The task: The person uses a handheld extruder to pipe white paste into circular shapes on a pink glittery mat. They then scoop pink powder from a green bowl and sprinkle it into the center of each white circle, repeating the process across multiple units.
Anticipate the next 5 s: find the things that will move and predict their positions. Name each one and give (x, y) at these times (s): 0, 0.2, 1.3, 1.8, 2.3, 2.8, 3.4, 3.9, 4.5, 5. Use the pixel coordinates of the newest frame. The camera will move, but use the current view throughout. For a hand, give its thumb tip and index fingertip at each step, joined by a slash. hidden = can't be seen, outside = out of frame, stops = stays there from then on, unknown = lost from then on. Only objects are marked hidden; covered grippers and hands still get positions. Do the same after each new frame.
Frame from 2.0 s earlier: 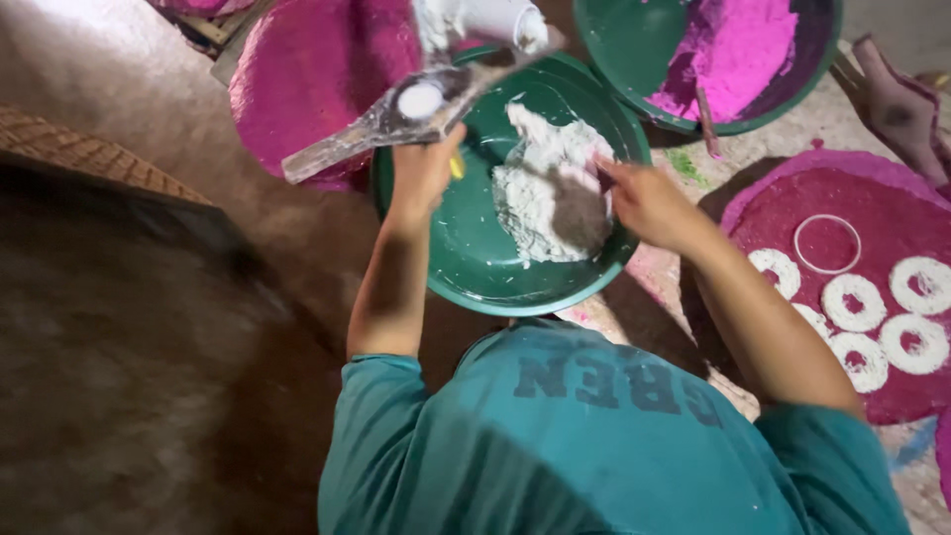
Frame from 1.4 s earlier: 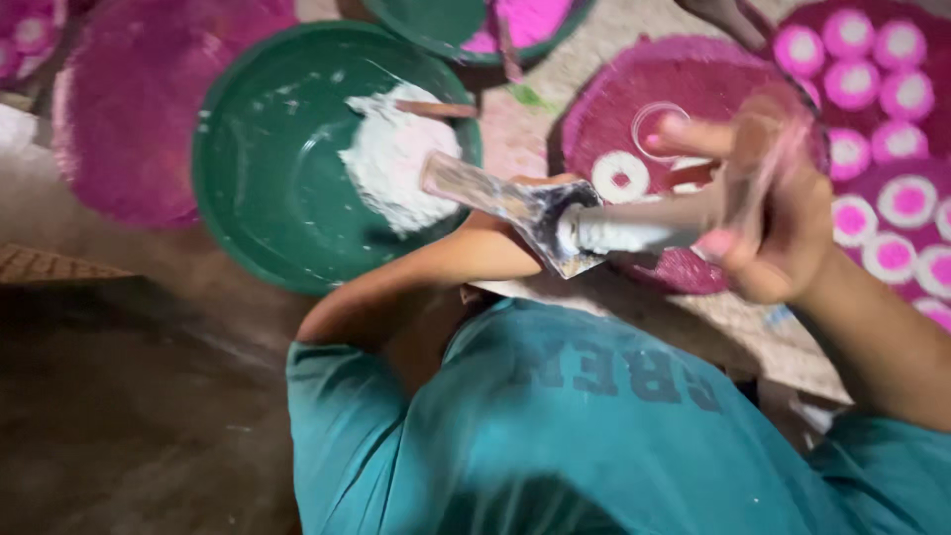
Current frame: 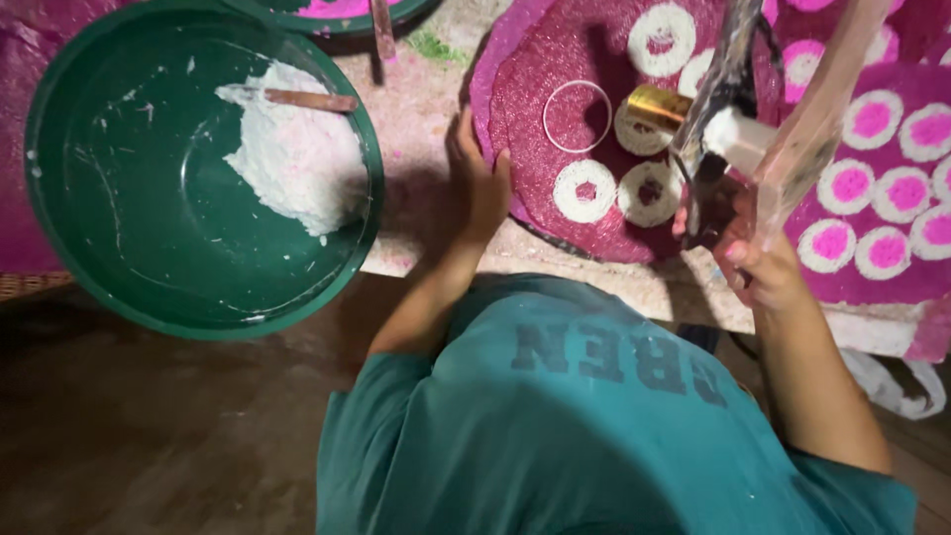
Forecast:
wooden extruder press for white paste: (721, 137) (719, 133) (617, 132) (613, 126) (579, 116) (730, 112) (778, 147) (792, 150) (659, 82) (620, 64)
thin plastic ring mold: (576, 116) (576, 116) (576, 116) (576, 116) (576, 116) (576, 116) (574, 126) (601, 74) (594, 83) (588, 90)
left hand: (502, 156)/(471, 116) (533, 159)/(554, 128) (488, 27)/(523, 32) (491, 29)/(513, 48) (451, 20)/(487, 37) (567, 134)/(561, 52) (562, 173)/(576, 79) (595, 109)/(608, 20) outside outside
right hand: (730, 257)/(711, 175) (729, 253)/(707, 178) (698, 147)/(674, 196) (656, 143)/(667, 179) (618, 145)/(620, 175) (792, 158)/(736, 190) (857, 219)/(748, 198) (866, 229)/(755, 205) (720, 87)/(697, 151) (666, 72)/(685, 116)

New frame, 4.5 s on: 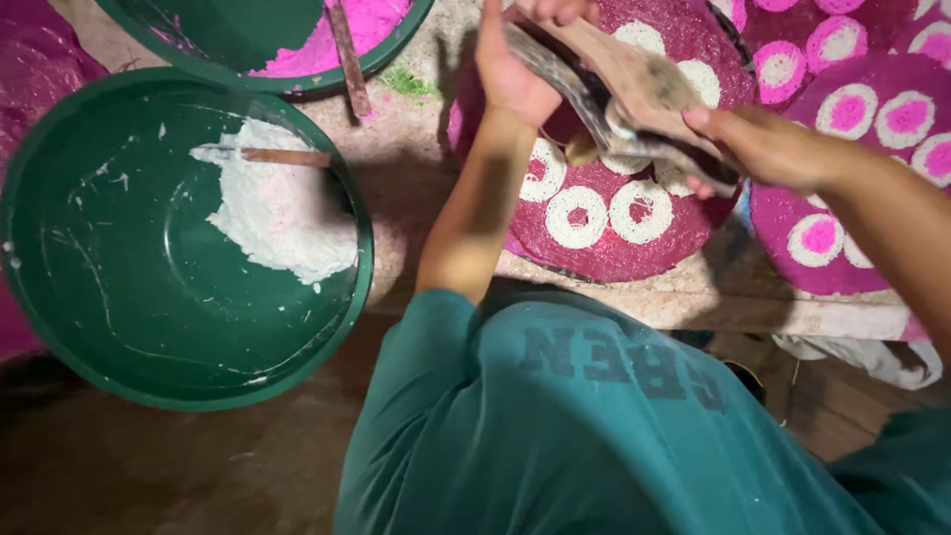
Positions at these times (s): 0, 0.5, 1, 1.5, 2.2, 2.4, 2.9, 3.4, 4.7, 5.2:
wooden extruder press for white paste: (632, 107) (591, 88) (573, 74) (730, 57) (821, 150) (838, 163) (577, 284) (428, 455) (34, 396) (18, 405)
wooden spatula for white paste: (275, 156) (275, 156) (275, 156) (275, 156) (275, 156) (275, 156) (275, 156) (275, 156) (176, 214) (232, 250)
thin plastic ring mold: (565, 107) (561, 116) (561, 116) (560, 113) (545, 15) (548, 16) (510, 6) stops
left hand: outside/(527, 14) (455, 5)/(478, 28) outside/(464, 19) (575, 102)/(548, 34) (541, 63)/outside (552, 57)/outside (641, 308)/(631, 289) (389, 444)/(389, 408) (87, 378)/(60, 368) (67, 381)/(42, 371)
right hand: (694, 105)/(677, 165) (638, 95)/(662, 131) (616, 91)/(632, 112) (787, 91)/(766, 143) (865, 211)/(790, 194) (868, 229)/(801, 202) (659, 342)/(687, 263) (517, 487)/(517, 420) (220, 196)/(195, 172) (299, 245)/(243, 223)

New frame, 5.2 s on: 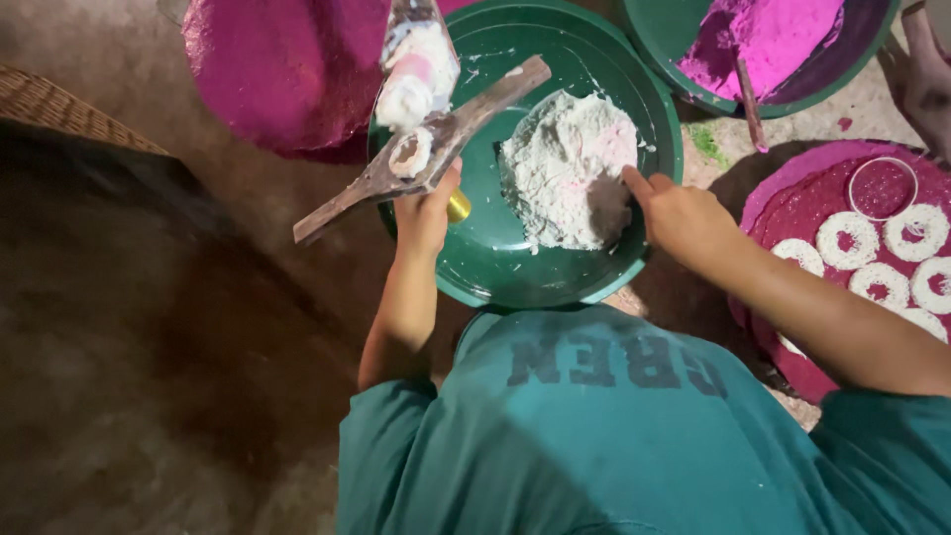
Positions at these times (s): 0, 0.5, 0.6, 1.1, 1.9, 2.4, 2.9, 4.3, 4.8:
wooden extruder press for white paste: (413, 155) (488, 162) (512, 177) (490, 173) (446, 96) (433, 56) (661, 209) outside (863, 350)
wooden spatula for white paste: (627, 178) (632, 175) (642, 156) (596, 170) (523, 173) (561, 149) (630, 140) stops
pink glittery mat with white paste circles: (869, 270) (869, 270) (869, 270) (869, 270) (869, 270) (869, 270) (869, 270) (805, 284) (857, 304)
left hand: (456, 167)/(450, 148) (506, 160)/(507, 113) (533, 180)/(536, 128) (518, 178)/(518, 125) (476, 95)/(449, 41) (458, 62)/(428, 25) (642, 254)/(666, 218) (709, 198)/(712, 183) (731, 279)/(720, 236)
right hand: (655, 213)/(634, 170) (697, 187)/(672, 171) (685, 167)/(663, 146) (683, 202)/(649, 167) (576, 203)/(561, 168) (602, 182)/(589, 145) (897, 144)/(826, 50) (942, 473)/(916, 405) (910, 436)/(839, 383)

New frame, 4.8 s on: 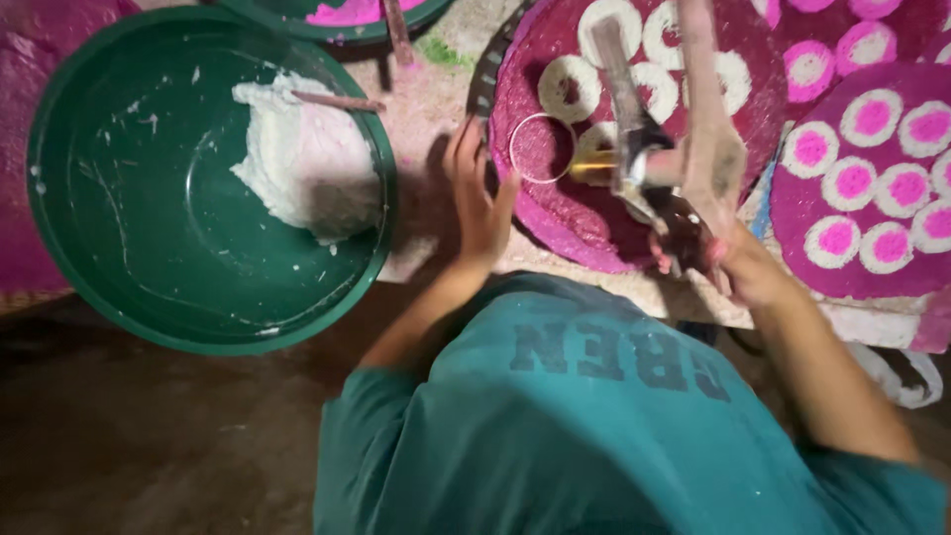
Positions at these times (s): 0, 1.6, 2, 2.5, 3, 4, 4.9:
wooden extruder press for white paste: (661, 166) (556, 123) (653, 103) (771, 117) outside outside (390, 136)
thin plastic ring mold: (542, 147) (542, 147) (542, 147) (533, 155) (491, 160) (439, 207) (135, 227)
pink glittery mat with white paste circles: (639, 119) (620, 101) stops
right hand: (720, 241)/(663, 204) (615, 149)/(615, 183) (729, 136)/(715, 158) (853, 174)/(755, 149) outside outside (414, 192)/(439, 126)

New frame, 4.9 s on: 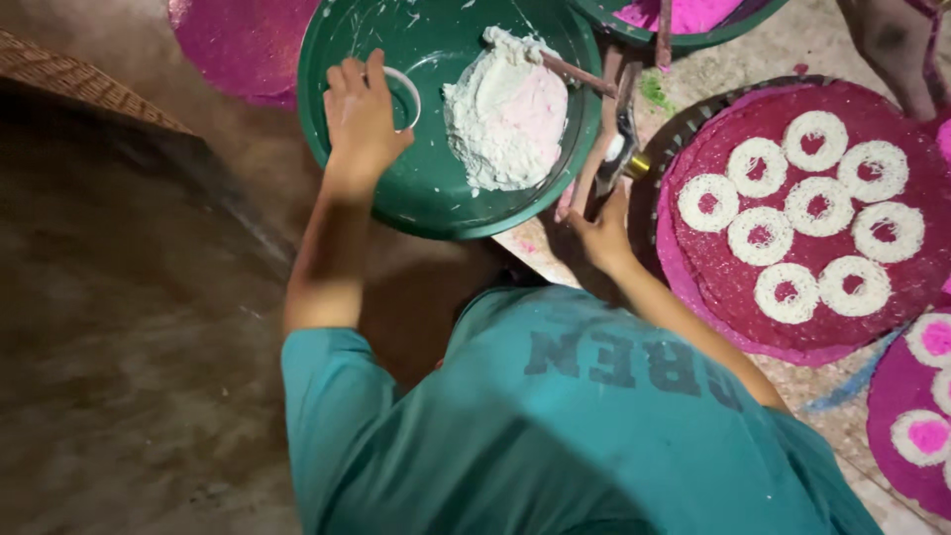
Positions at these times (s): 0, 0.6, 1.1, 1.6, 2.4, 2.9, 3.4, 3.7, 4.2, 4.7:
wooden extruder press for white paste: (611, 149) (583, 123) stops
wooden extruder press for pink paste: (895, 37) (895, 37) (891, 3) (838, 166) (808, 152) (848, 136) (862, 97) (715, 194) (482, 326) outside
thin plastic ring mold: (389, 101) (387, 143) stops
left hand: (407, 138)/(376, 60) (410, 166)/(398, 100) (538, 164)/(547, 105) (777, 38)/(782, 66) (752, 51)/(741, 78) (796, 28)/(783, 57) (831, 22)/(816, 31) (660, 250)/(666, 189) (477, 310)/(505, 289) outside
right hand: (565, 209)/(619, 171) (854, 71)/(887, 42) (880, 54)/(931, 31) (860, 211)/(810, 254) (814, 196)/(787, 219) (855, 181)/(831, 204) (867, 148)/(812, 167) (765, 267)/(798, 196) (617, 333)/(636, 302) outside

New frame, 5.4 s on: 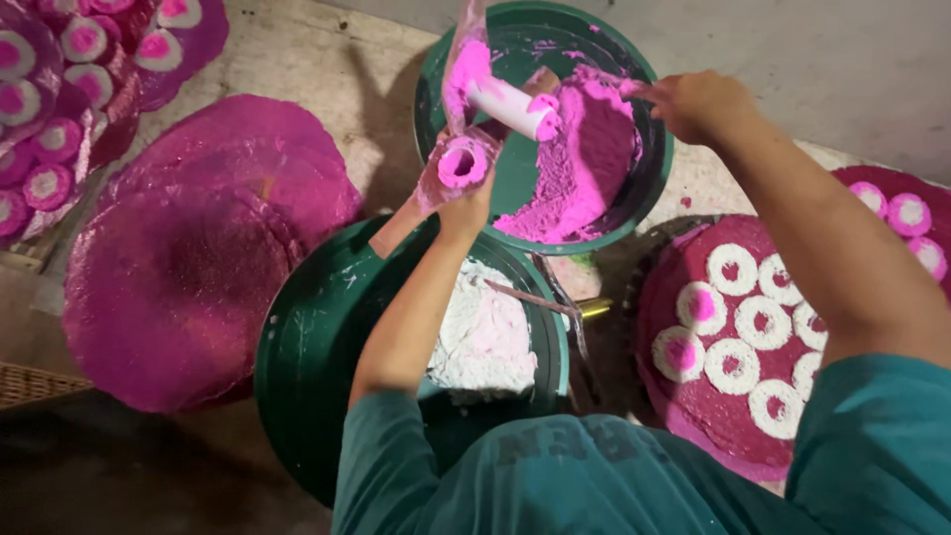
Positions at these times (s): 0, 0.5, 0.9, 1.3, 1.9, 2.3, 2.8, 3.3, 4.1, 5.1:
wooden extruder press for pink paste: (465, 160) (469, 163) (472, 165) (475, 168) (515, 244) (504, 307) (418, 215) (439, 228) (469, 302) (446, 259)
wooden spatula for pink paste: (632, 89) (642, 77) (629, 87) (582, 128) (673, 225) (680, 327) (487, 278) (541, 266) (669, 292) (444, 237)
left hand: (494, 162)/(484, 143) (500, 161)/(491, 142) (503, 160)/(488, 140) (505, 163)/(490, 143) (543, 256)/(529, 203) (535, 314)/(529, 269) (441, 226)/(426, 188) (442, 232)/(412, 178) (492, 315)/(490, 280) (460, 262)/(436, 220)
right hand: (654, 106)/(644, 95) (667, 89)/(669, 83) (644, 96)/(641, 90) (569, 126)/(573, 126) (720, 238)/(695, 231) (605, 348)/(575, 327) (535, 325)/(517, 284) (579, 300)/(565, 267) (559, 340)/(552, 326) (552, 302)/(510, 255)

